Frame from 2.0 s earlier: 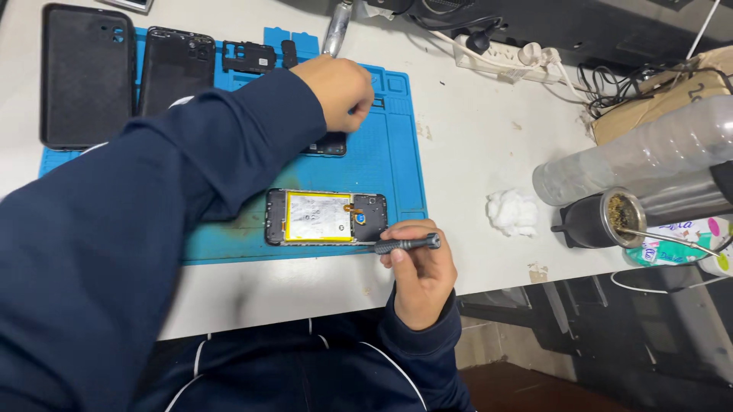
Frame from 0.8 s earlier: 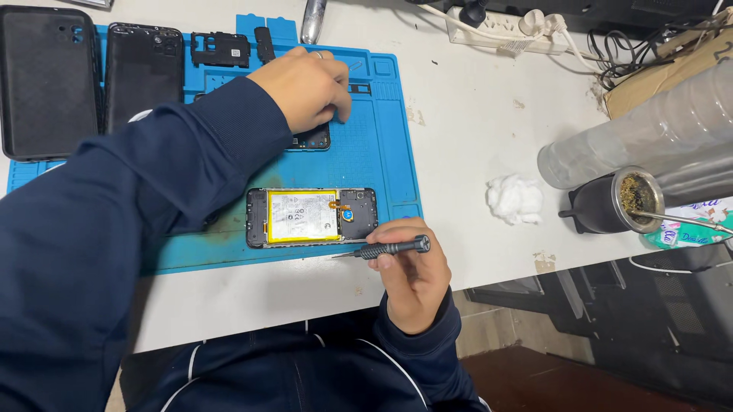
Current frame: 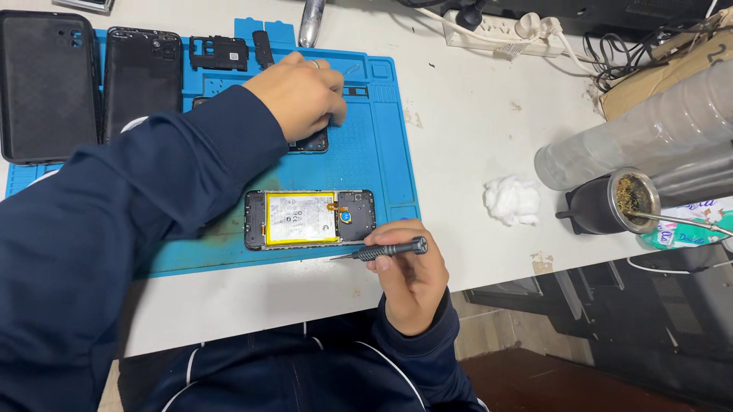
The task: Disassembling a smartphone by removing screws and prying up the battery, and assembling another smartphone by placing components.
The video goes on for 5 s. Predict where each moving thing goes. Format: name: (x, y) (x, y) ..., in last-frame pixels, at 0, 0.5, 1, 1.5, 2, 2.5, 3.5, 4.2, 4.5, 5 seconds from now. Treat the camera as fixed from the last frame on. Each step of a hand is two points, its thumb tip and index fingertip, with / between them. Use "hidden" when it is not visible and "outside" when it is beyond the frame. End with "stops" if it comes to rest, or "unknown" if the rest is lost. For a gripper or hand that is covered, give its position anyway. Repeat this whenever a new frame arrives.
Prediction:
dark gray precision screwdriver: (386, 251) (386, 251) (387, 251) (386, 252) (388, 250) (382, 246) (375, 243) (373, 244) (315, 228) (287, 213)
left hand: (324, 111)/(332, 124) (332, 118)/(330, 124) (336, 110)/(328, 119) (335, 112)/(331, 119) (314, 111)/(316, 114) (240, 196)/(239, 193) (250, 210)/(245, 209) (241, 216)/(256, 199) (248, 236)/(258, 213) (264, 252)/(263, 220)
right hand: (383, 253)/(379, 242) (382, 254)/(377, 243) (383, 255)/(378, 244) (383, 255)/(377, 244) (383, 253)/(380, 242) (378, 247)/(380, 239) (371, 243)/(373, 235) (369, 245)/(371, 234) (306, 235)/(313, 220) (281, 219)/(283, 205)

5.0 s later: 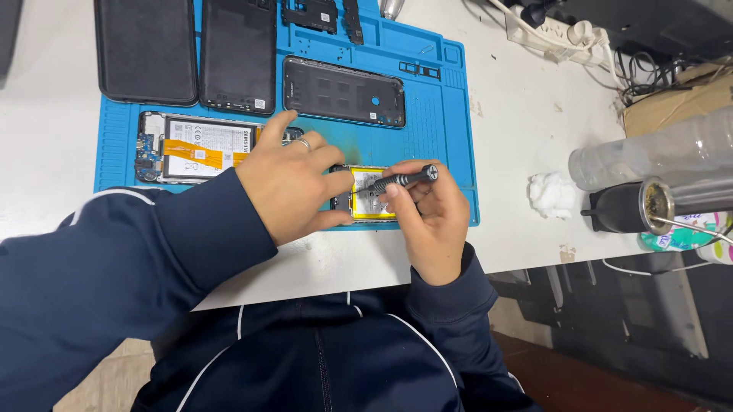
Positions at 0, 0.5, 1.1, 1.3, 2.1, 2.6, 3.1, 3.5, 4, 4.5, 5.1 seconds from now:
dark gray precision screwdriver: (399, 181) (402, 168) (405, 165) (406, 167) (404, 168) (429, 176) (484, 201) (487, 212) stops
left hand: (346, 217)/(347, 186) (346, 210)/(348, 183) (346, 218)/(345, 184) (346, 217)/(345, 184) (350, 213)/(344, 186) (347, 187)/(346, 188) (367, 169)/(371, 169) (357, 177)/(352, 174) (361, 183)/(354, 185) (388, 122)/(376, 118) (412, 84)/(407, 88)
right hand: (393, 186)/(394, 173) (405, 167)/(404, 161) (411, 161)/(407, 155) (406, 169)/(405, 162) (406, 175)/(405, 165) (431, 179)/(431, 168) (485, 202)/(482, 190) (489, 213)/(489, 202) stops

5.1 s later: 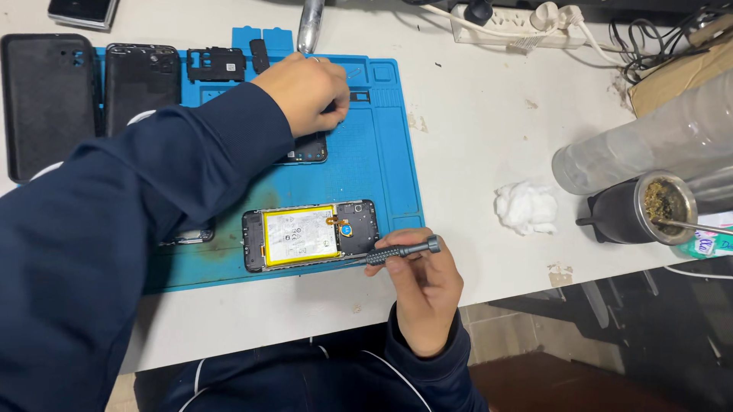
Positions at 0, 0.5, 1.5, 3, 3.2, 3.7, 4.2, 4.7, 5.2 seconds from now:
dark gray precision screwdriver: (395, 252) (392, 251) (389, 237) (378, 237) (378, 238) (377, 238) (376, 238) (368, 239) (253, 225)
left hand: (336, 112)/(332, 117) (334, 110)/(334, 120) (216, 205)/(221, 205) (243, 247)/(242, 242) (241, 249)/(240, 244) (247, 252)/(240, 248) (245, 242)/(242, 238) (250, 244)/(246, 239) (242, 243)/(236, 240)
right hand: (393, 254)/(390, 244) (391, 254)/(388, 244) (389, 236)/(390, 229) (375, 237)/(379, 224) (375, 237)/(379, 225) (374, 237)/(378, 225) (372, 238)/(378, 224) (362, 241)/(367, 226) (245, 231)/(247, 217)

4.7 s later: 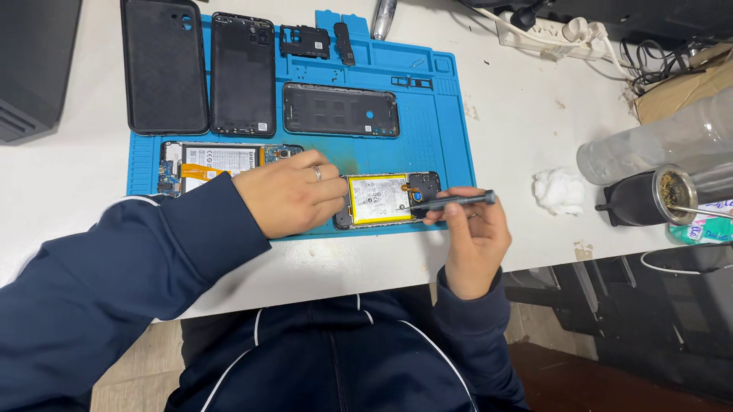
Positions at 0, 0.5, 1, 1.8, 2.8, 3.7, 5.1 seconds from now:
dark gray precision screwdriver: (455, 201) (370, 180) (368, 178) (355, 183) (364, 184) (369, 179) (422, 185)
right hand: (451, 202)/(453, 191) (364, 185)/(364, 173) (365, 182)/(365, 171) (360, 182)/(355, 169) (353, 188)/(359, 176) (360, 185)/(363, 171) (422, 189)/(421, 173)

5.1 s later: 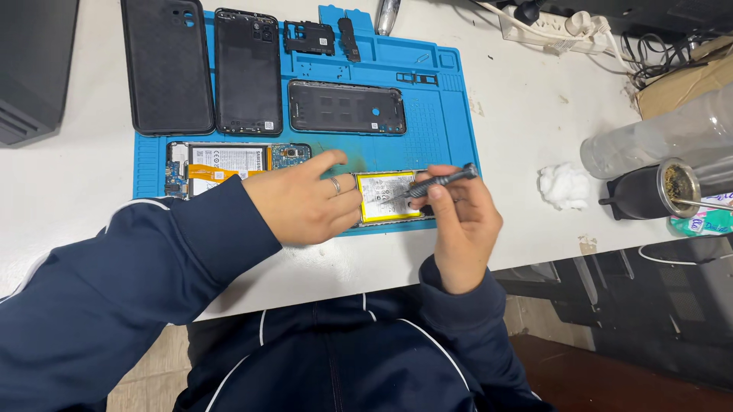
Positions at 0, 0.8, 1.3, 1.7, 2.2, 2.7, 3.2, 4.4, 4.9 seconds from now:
dark gray precision screwdriver: (433, 184) (485, 190) (488, 195) (486, 196) (484, 197) (483, 198) (483, 199) (452, 159) (406, 162)
left hand: (351, 208)/(353, 206) (345, 178)/(343, 180) (394, 92)/(394, 97) (406, 88)/(403, 96) (401, 88)/(400, 95) (398, 82)/(401, 94) (398, 86)/(402, 98) (329, 161)/(330, 153) (333, 206)/(325, 178)
right hand: (433, 188)/(432, 172) (489, 188)/(486, 175) (492, 195)/(487, 183) (489, 198)/(483, 187) (488, 199)/(482, 188) (487, 198)/(481, 188) (488, 200)/(481, 190) (487, 201)/(486, 187) (397, 169)/(397, 151)

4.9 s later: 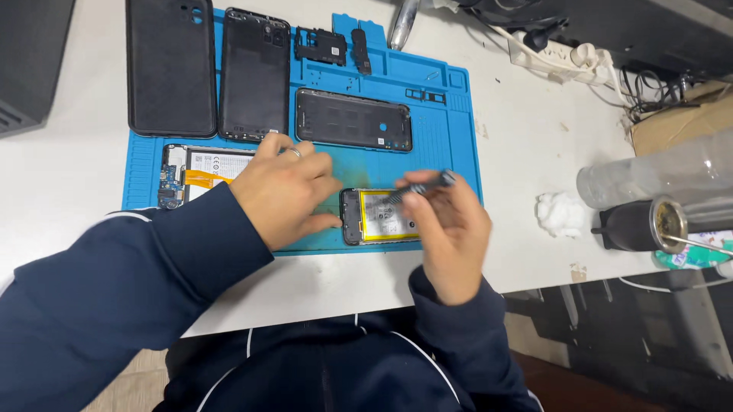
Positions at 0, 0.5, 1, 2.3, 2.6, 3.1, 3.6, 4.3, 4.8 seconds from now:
dark gray precision screwdriver: (418, 188) (385, 180) (382, 186) (397, 186) (395, 185) (400, 186) (397, 186) stops
left hand: (336, 221)/(329, 192) (337, 222)/(333, 192) (334, 215)/(333, 192) (345, 198)/(335, 192) (345, 200)/(336, 195) (338, 196)/(338, 197) (342, 199)/(339, 199) (345, 203)/(344, 204) (346, 199)/(338, 196)
right hand: (409, 194)/(410, 175) (381, 183)/(381, 169) (379, 194)/(376, 178) (394, 193)/(391, 178) (394, 194)/(392, 178) (396, 192)/(395, 178) (393, 191)/(393, 176) (394, 192)/(394, 177) (388, 189)/(388, 174)

